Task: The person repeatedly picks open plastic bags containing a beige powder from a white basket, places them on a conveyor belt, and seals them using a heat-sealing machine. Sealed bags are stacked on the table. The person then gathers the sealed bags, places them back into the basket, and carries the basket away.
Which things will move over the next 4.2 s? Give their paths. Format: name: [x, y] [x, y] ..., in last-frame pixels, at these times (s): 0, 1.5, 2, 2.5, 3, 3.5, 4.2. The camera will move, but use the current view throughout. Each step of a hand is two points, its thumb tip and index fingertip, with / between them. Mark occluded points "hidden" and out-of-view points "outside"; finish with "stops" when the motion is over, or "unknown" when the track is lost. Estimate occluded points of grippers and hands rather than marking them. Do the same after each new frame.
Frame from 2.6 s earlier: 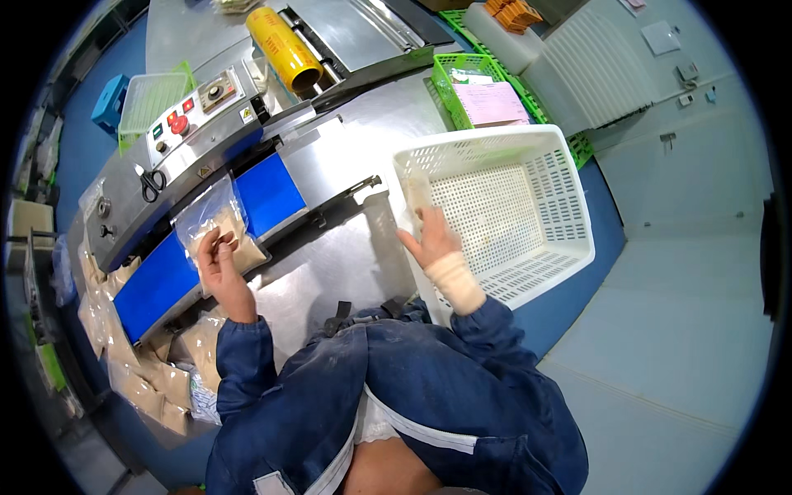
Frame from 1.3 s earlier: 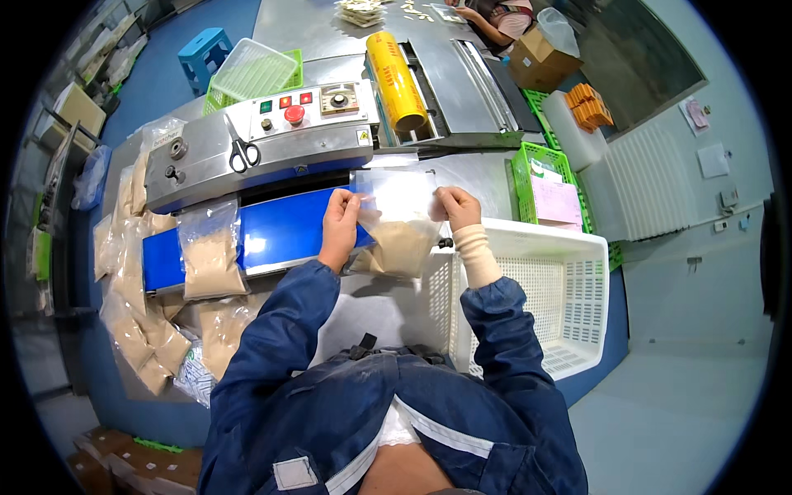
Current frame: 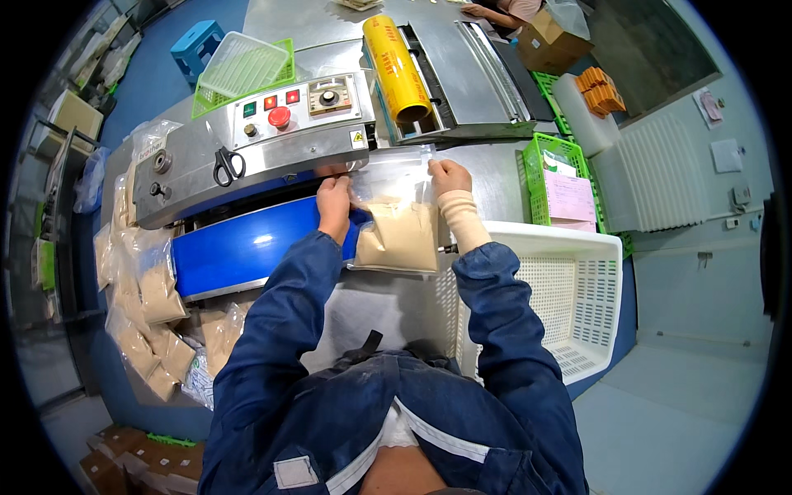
clear bag of beige powder: [158, 285] [133, 295] [124, 279] [480, 351] [499, 321] stops
clear bag of beige powder: [396, 224] [242, 302] [242, 302] [242, 302] [242, 302] [242, 302] [148, 297]
left hand: [346, 177]/[349, 184] [167, 283]/[135, 279] [140, 307]/[130, 297] [442, 378]/[451, 341] [390, 366]/[378, 338] [178, 301]/[180, 300] [164, 277]/[171, 275]
right hand: [431, 162]/[431, 172] [459, 223]/[451, 217] [527, 312]/[523, 304] [463, 361]/[467, 332] [531, 290]/[533, 281] [475, 306]/[468, 293] [364, 324]/[360, 311]

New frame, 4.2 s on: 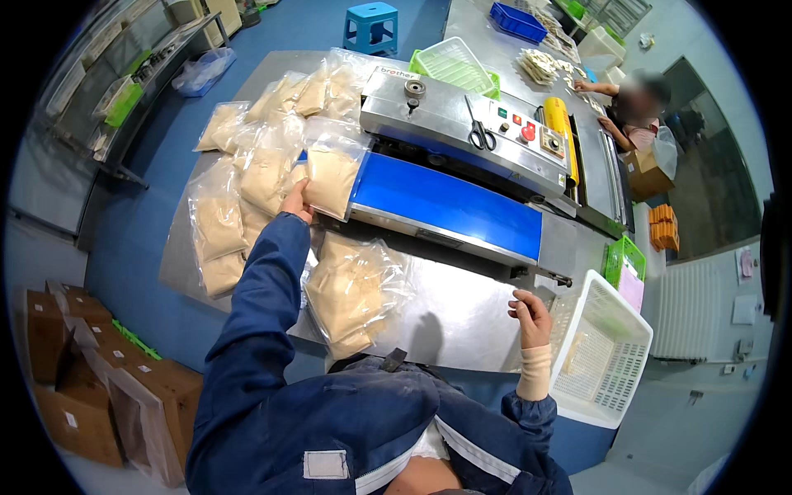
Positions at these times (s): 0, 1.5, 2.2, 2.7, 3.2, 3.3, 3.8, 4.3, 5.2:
clear bag of beige powder: [332, 173] [572, 343] [561, 348] [576, 364] stops
clear bag of beige powder: [350, 295] [350, 295] [350, 295] [349, 275] [359, 294] [356, 292] [352, 265] [367, 280] [386, 273]
left hand: [303, 178]/[306, 183] [500, 333]/[504, 309] [374, 312]/[361, 299] [344, 298]/[331, 295] [348, 324]/[344, 308] [341, 321]/[339, 305] [333, 273]/[342, 271] [348, 293]/[348, 285] [362, 306]/[368, 286]
right hand: [520, 303]/[517, 293] [586, 335]/[568, 329] [597, 349]/[595, 348] [463, 312]/[462, 298] [443, 265]/[443, 252] [452, 239]/[455, 225] [511, 226]/[512, 213] [519, 199]/[534, 176] [496, 249]/[499, 231]

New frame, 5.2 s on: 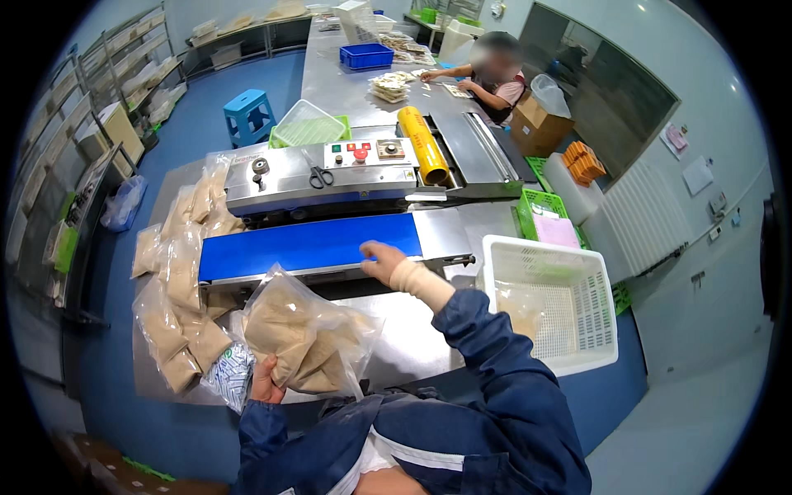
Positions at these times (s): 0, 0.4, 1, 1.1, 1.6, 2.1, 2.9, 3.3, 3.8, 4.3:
white plastic basket: [551, 303] [551, 303] [551, 303] [551, 303] [551, 303] [551, 303] [551, 303] [551, 303] [538, 307] [475, 345]
clear bag of beige powder: [334, 359] [353, 346] [429, 318] [428, 322] [501, 260] [549, 334] [557, 318] [557, 318] hidden hidden
clear bag of beige powder: hidden hidden [390, 333] [377, 336] [342, 341] [456, 311] [546, 324] [561, 319] hidden hidden
clear bag of beige powder: [287, 324] [298, 317] [354, 290] [344, 290] [312, 286] [437, 261] [508, 290] [548, 298] [511, 329] [511, 329]
left hand: [273, 357]/[277, 340] [281, 343]/[281, 319] [328, 313]/[351, 304] [328, 317]/[347, 311] [302, 324]/[318, 317] [393, 295]/[413, 291] [475, 297]/[482, 296] [539, 338]/[535, 338] [495, 345]/[479, 322] [411, 398]/[397, 369]
right hand: [364, 263]/[364, 247] [399, 306]/[387, 309] [429, 313]/[438, 287] [427, 315]/[429, 296] [540, 265]/[540, 262] [572, 319]/[577, 319] [540, 339]/[541, 333] [565, 320]/[574, 306] [577, 366]/[568, 366] [540, 412]/[534, 405]

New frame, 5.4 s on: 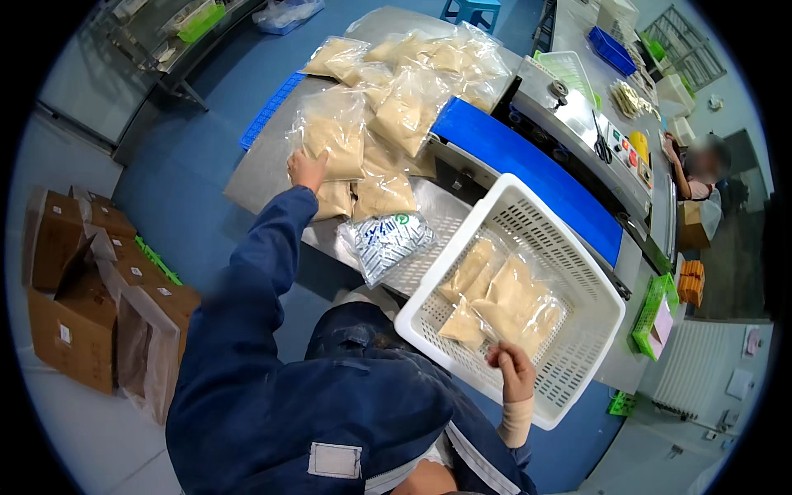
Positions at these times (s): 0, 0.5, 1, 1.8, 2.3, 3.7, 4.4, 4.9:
clear bag of beige powder: [332, 139] [315, 175] [314, 198] [297, 169] [481, 281] [494, 282] hidden hidden
clear bag of beige powder: [408, 114] [408, 114] [394, 143] [456, 158] [552, 335] [552, 335] hidden hidden
bunch of clear powder bags: [332, 198] [332, 198] [332, 198] [332, 198] [332, 198] [318, 173] [276, 95] [523, 248]
bunch of clear powder bags: hidden hidden hidden [398, 96] [398, 96] [414, 118] [547, 250] [541, 319]
left hand: [327, 155]/[300, 149] [303, 182]/[295, 174] [300, 195]/[300, 197] [275, 159]/[290, 153] [488, 257]/[497, 251] [307, 157]/[305, 155] [250, 106]/[260, 96] [498, 237]/[503, 229]
right hand: [504, 355]/[501, 344] [446, 157]/[452, 162] [418, 178]/[421, 175] [464, 196]/[491, 178] [564, 358]/[579, 355] [393, 133]/[416, 148] [522, 275]/[542, 271] [471, 466]/[495, 464]

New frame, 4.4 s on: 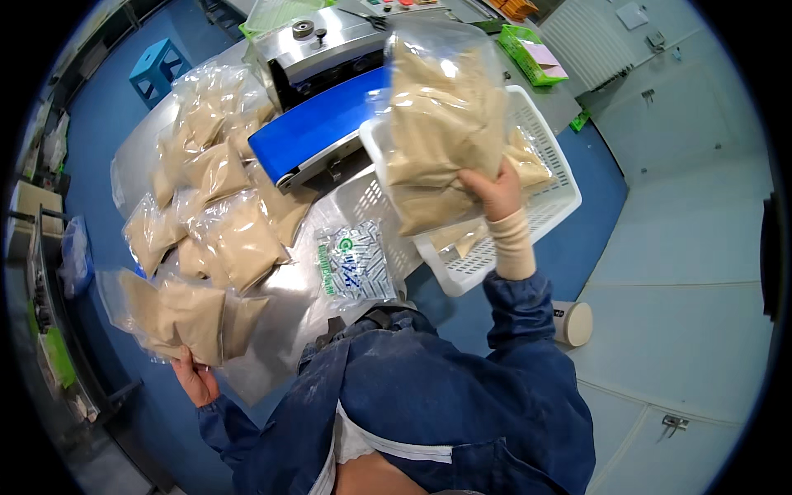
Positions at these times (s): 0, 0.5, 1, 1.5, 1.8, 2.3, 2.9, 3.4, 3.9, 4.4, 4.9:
bunch of clear powder bags: [179, 318] [434, 150] [454, 195] [454, 195] [454, 195] [454, 195] hidden hidden hidden hidden hidden
bunch of clear powder bags: [443, 130] [492, 162] [492, 162] [492, 162] [492, 162] [492, 162] hidden hidden hidden hidden hidden
clear bag of beige powder: [241, 241] [241, 241] [241, 241] [249, 236] [255, 249] [212, 300] [454, 190] [466, 175] stops
clear bag of beige powder: [285, 208] [285, 208] [285, 208] [285, 208] [284, 200] [255, 238] [525, 162] [514, 139] stops
clear bag of beige powder: [217, 171] [217, 171] [217, 171] [217, 171] [217, 171] [217, 171] [217, 171] [217, 171] [220, 187] [226, 270] [237, 300]
left hand: [183, 350]/[174, 334] [419, 173]/[409, 162] [265, 262]/[253, 259] [237, 249]/[200, 256] [244, 265]/[211, 275] [206, 324]/[216, 310] [423, 186]/[399, 170] [230, 230]/[233, 233] [212, 205]/[214, 203] [218, 262]/[203, 263] [226, 308]/[231, 316]
right hand: [465, 172]/[469, 151] [610, 302]/[619, 286] [594, 384]/[573, 397] [287, 224]/[289, 207] [292, 217]/[312, 206] [280, 263]/[279, 241] [549, 190]/[550, 172] [495, 213]/[496, 195] [477, 195]/[476, 178] [375, 199]/[366, 180] [297, 247]/[287, 234]

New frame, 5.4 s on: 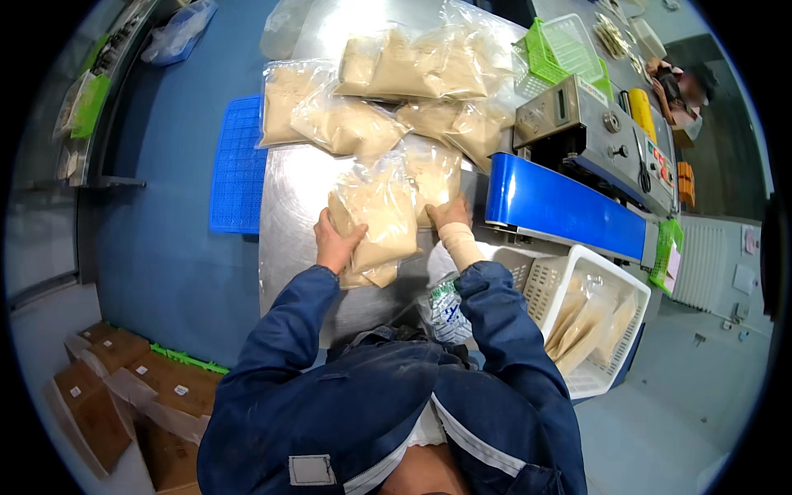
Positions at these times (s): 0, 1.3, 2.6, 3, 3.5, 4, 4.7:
clear bag of beige powder: [375, 219] [577, 350] hidden hidden hidden hidden hidden
clear bag of beige powder: [433, 179] [612, 355] hidden hidden hidden hidden hidden
bunch of clear powder bags: [316, 114] [316, 114] [255, 121] [277, 122] [337, 85] [271, 169] [580, 308]
bunch of clear powder bags: [427, 67] [427, 67] [427, 67] [405, 68] [421, 73] [335, 156] [617, 330]
left hand: [363, 229]/[325, 209] [569, 357]/[582, 316] [250, 138]/[249, 135] [266, 137]/[264, 134] [326, 98]/[329, 95] [267, 208]/[277, 198] [573, 322]/[567, 285]
right hand: [428, 208]/[454, 193] [588, 369]/[613, 361] [514, 182]/[529, 146] [409, 77]/[447, 63] [393, 97]/[426, 75] [349, 181]/[360, 133] [619, 344]/[637, 334]

